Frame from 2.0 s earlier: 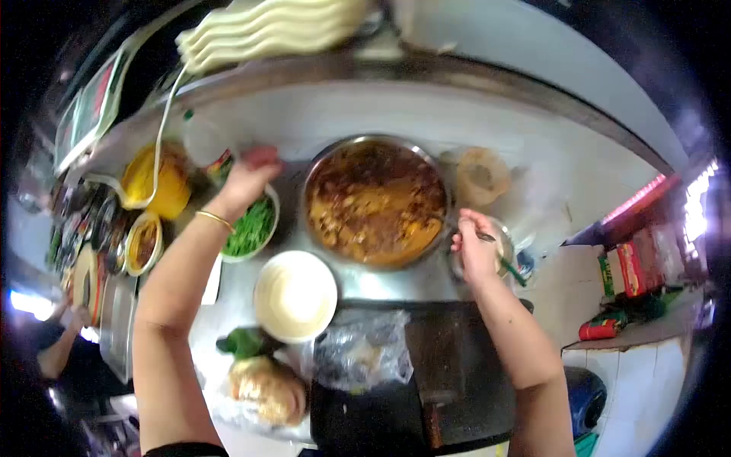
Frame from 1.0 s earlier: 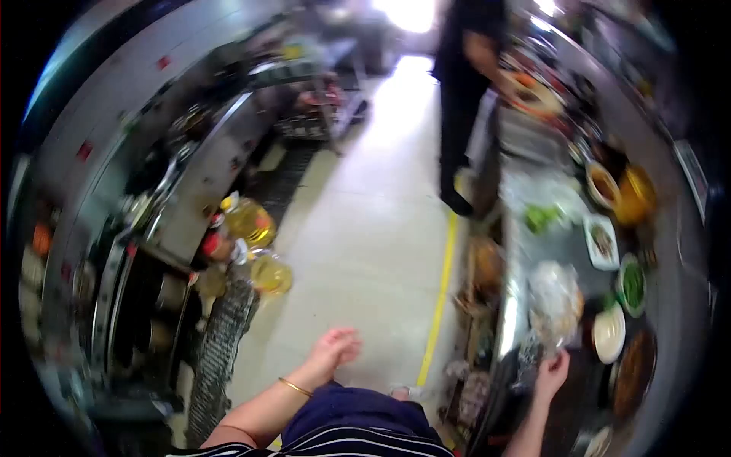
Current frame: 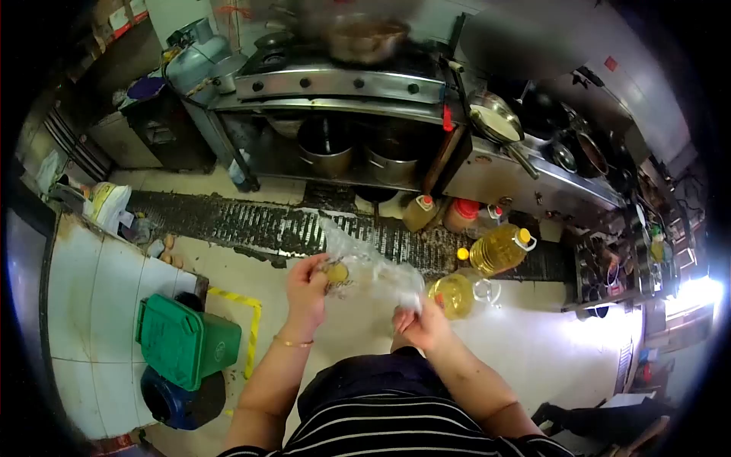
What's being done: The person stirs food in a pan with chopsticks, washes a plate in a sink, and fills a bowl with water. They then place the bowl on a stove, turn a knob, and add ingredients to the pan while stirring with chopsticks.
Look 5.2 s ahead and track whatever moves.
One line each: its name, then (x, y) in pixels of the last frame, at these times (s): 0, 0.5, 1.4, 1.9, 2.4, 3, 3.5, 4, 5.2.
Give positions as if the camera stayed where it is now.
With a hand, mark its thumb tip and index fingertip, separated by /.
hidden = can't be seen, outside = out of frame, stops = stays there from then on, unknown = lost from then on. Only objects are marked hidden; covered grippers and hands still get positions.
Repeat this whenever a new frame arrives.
clear plastic bag: (371, 274) (417, 168) (436, 107) (446, 123) (466, 129) (480, 130) (427, 123) (282, 152) (202, 154)
cream plate: (496, 123) (496, 123) (496, 123) (491, 122) (486, 130) (479, 120) (419, 93) (250, 113) (176, 142)
left hand: (325, 276)/(326, 258) (434, 156)/(418, 145) (441, 88)/(439, 89) (455, 102)/(457, 106) (474, 106)/(469, 109) (483, 108)/(476, 111) (421, 90)/(417, 93) (256, 114)/(255, 118) (170, 136)/(172, 142)
right hand: (410, 289)/(404, 290) (425, 172)/(423, 162) (503, 116)/(504, 117) (504, 115)/(511, 117) (498, 115)/(502, 115) (484, 118)/(488, 115) (487, 76)/(487, 72) (441, 12)/(441, 8) (228, 68)/(222, 62)

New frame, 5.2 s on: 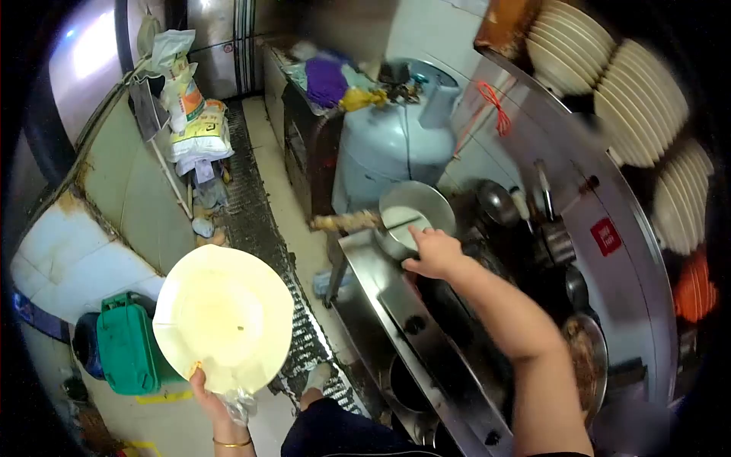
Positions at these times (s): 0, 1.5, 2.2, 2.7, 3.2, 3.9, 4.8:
clear plastic bag: (238, 406) (397, 352) (383, 345) (387, 361) (346, 354) (312, 363) (317, 358)
cream plate: (224, 320) (455, 280) (441, 273) (447, 286) (410, 280) (371, 280) (375, 281)
pair of black chopsticks: (403, 223) (580, 440) (613, 440) (601, 416) (602, 433) (606, 394) (618, 388)
left hand: (196, 370)/(206, 346) (417, 295)/(429, 289) (404, 289)/(409, 280) (414, 306)/(417, 293) (363, 296)/(369, 284) (316, 311)/(321, 292) (323, 302)/(320, 287)
right hand: (409, 263)/(414, 230) (569, 442)/(572, 434) (617, 442)/(612, 440) (602, 413)/(601, 414) (604, 428)/(597, 431) (607, 387)/(605, 388) (619, 390)/(619, 388)

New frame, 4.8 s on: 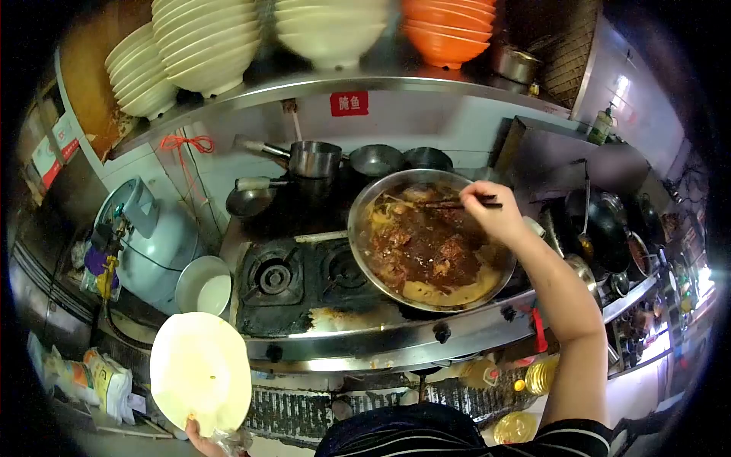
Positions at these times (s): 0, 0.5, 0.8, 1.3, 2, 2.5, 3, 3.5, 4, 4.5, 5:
clear plastic bag: (232, 442) (237, 454) (239, 456) (241, 455) (238, 442) (239, 432) (238, 431) (234, 430) (237, 434) (233, 428) (233, 418)
cream plate: (201, 374) (200, 389) (202, 394) (205, 396) (208, 377) (215, 363) (210, 363) (209, 364) (211, 369) (211, 361) (219, 351)
pair of black chopsticks: (457, 203) (445, 224) (429, 231) (426, 222) (467, 226) (500, 212) (506, 216) (504, 217) (493, 213) (494, 273) (499, 288)
braised meat chunk: hidden hidden hidden hidden (448, 192) (460, 202) (460, 202) (440, 197) (440, 197) hidden hidden
left hand: (185, 418)/(188, 409) (193, 436)/(190, 427) (194, 438)/(195, 427) (195, 438)/(199, 424) (197, 420)/(200, 405) (199, 407)/(200, 395) (193, 407)/(196, 391) (192, 406)/(195, 398) (194, 410)/(196, 398) (194, 401)/(202, 388) (195, 389)/(208, 375)
right hand: (466, 199)/(465, 196) (441, 229)/(437, 222) (426, 236)/(421, 227) (415, 226)/(411, 219) (467, 231)/(459, 222) (510, 219)/(507, 212) (517, 212)/(513, 209) (503, 212)/(502, 212) (489, 205)/(486, 209) (490, 260)/(481, 265) (507, 284)/(504, 280)

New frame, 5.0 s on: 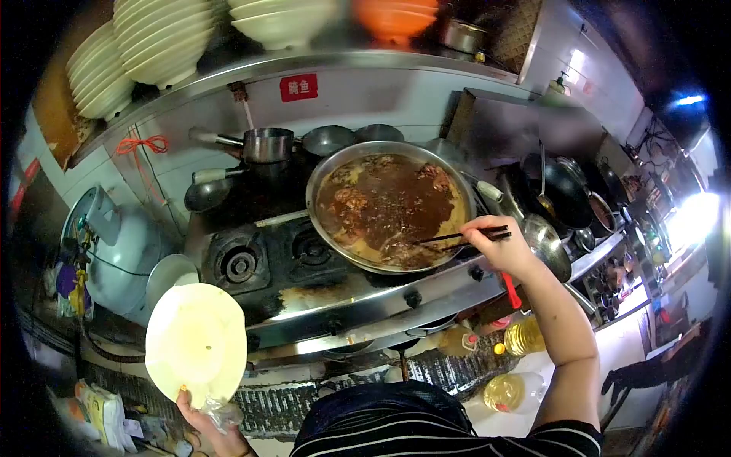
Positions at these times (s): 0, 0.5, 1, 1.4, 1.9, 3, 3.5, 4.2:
clear plastic bag: (223, 415) (228, 387) (233, 360) (277, 365) (262, 414) (203, 409) (205, 389) (210, 398)
cream plate: (196, 346) (206, 319) (216, 284) (250, 277) (210, 337) (173, 339) (189, 315) (189, 323)
pair of black chopsticks: (463, 239) (502, 215) (565, 254) (555, 254) (562, 235) (446, 208) (495, 345) (500, 348)
left hand: (179, 390)/(190, 373) (184, 365)/(197, 349) (186, 343)/(212, 319) (227, 344)/(251, 315) (209, 399)/(211, 370) (157, 384)/(165, 370) (170, 361)/(173, 346) (167, 367)/(183, 350)
right hand: (470, 234)/(466, 231) (523, 206)/(510, 210) (568, 253)/(565, 255) (553, 256)/(553, 256) (575, 244)/(569, 240) (470, 200)/(462, 201) (524, 281)/(505, 305) (510, 289)/(508, 305)

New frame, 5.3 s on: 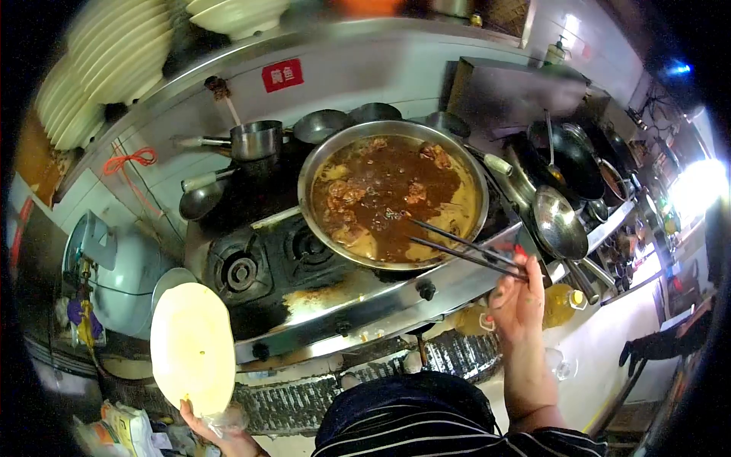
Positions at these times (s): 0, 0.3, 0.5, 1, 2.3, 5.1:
clear plastic bag: (227, 420) (229, 425) (229, 432) (224, 442) (227, 436) hidden
cream plate: (193, 350) (191, 356) (187, 365) (181, 377) (187, 371) hidden
pair of black chopsticks: (471, 249) (394, 236) (371, 238) (417, 244) (424, 255) hidden
left hand: (180, 401)/(193, 377) (180, 404)/(196, 379) (179, 415)/(191, 392) (178, 426)/(185, 405) (180, 419)/(190, 397) unknown
right hand: (531, 258)/(519, 263) (400, 232)/(393, 226) (366, 239)/(364, 231) (417, 245)/(415, 239) (443, 252)/(433, 246) unknown

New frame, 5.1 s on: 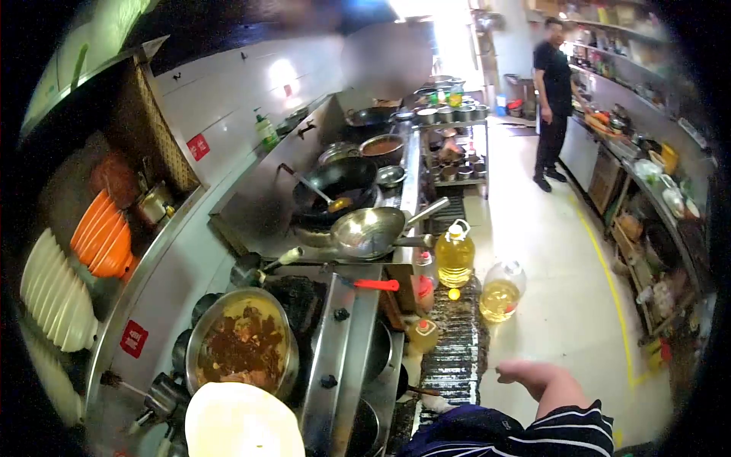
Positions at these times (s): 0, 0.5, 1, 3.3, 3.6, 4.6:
cream plate: hidden (341, 447) (522, 346) (507, 104) (502, 94) (487, 72)

